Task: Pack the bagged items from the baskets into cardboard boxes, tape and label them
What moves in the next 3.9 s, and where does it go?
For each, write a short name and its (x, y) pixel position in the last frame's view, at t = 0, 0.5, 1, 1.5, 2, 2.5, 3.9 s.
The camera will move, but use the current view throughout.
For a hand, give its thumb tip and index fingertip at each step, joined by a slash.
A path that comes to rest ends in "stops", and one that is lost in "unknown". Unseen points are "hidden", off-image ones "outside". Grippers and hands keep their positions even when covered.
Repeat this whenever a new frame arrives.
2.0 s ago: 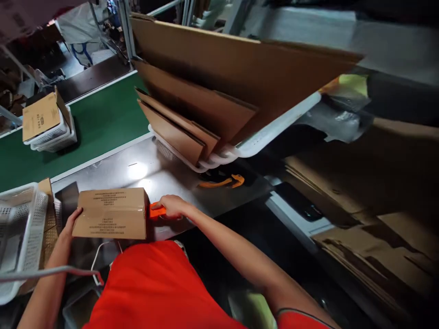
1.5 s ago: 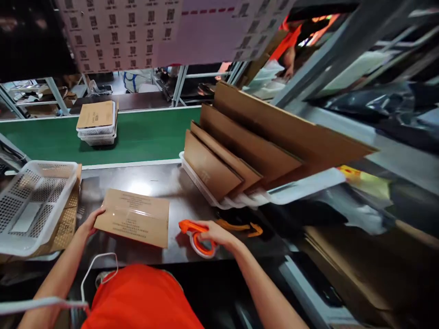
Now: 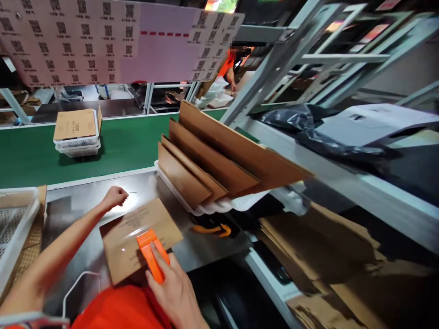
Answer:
small cardboard box: (139, 239) (140, 240) (137, 239) (138, 229) (132, 214) (126, 199) (115, 171)
orange tape dispenser: (153, 253) (142, 235) (142, 232) (158, 275) (132, 209) (138, 226) (135, 212)
left hand: (130, 199)/(128, 201) (129, 217)/(127, 216) (119, 208)/(120, 208) (134, 263)/(128, 225) (121, 223)/(118, 195) (121, 219)/(113, 192) (109, 186)/(105, 165)
right hand: (151, 267)/(148, 240) (145, 247)/(142, 227) (145, 245)/(143, 226) (161, 289)/(152, 259) (134, 220)/(132, 204) (138, 233)/(137, 217) (136, 221)/(135, 207)

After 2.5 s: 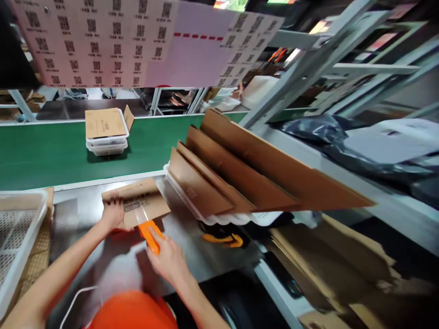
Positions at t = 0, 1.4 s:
small cardboard box: (136, 205) (125, 173)
orange tape dispenser: (151, 235) (145, 218)
left hand: (131, 225)/(122, 196) (118, 189)/(113, 167)
right hand: (151, 242)/(149, 224) (147, 228)/(145, 213)

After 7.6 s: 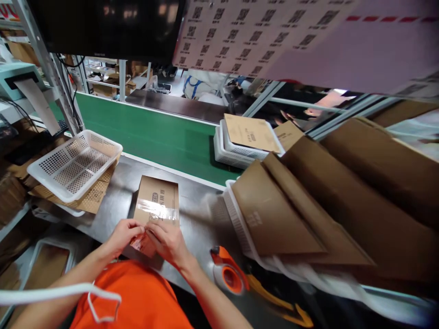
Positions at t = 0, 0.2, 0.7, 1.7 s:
white shipping label: (140, 241) (140, 240) (141, 239) (156, 206)
left hand: (148, 229)/(146, 232) (148, 228)/(146, 232) (149, 226)/(147, 231) (107, 232)/(106, 235)
right hand: (149, 229)/(144, 228) (149, 229)/(145, 228) (150, 229)/(145, 227) (163, 194)/(167, 194)

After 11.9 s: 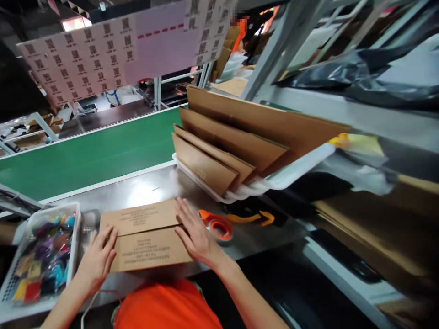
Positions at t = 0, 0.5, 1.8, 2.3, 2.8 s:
orange tape dispenser: (217, 226) (217, 226) (144, 243) (151, 245) (145, 245)
larger cardboard box: (145, 236) (141, 242) (148, 251) (146, 258) (146, 258)
left hand: (112, 247)/(117, 228) (113, 246)/(118, 227) (122, 244)/(122, 226) (137, 224)/(146, 235) (93, 222)/(94, 230)
right hand: (175, 229)/(172, 205) (165, 249)/(162, 215) (172, 243)/(143, 234) (179, 245)/(152, 232) (168, 249)/(144, 233)

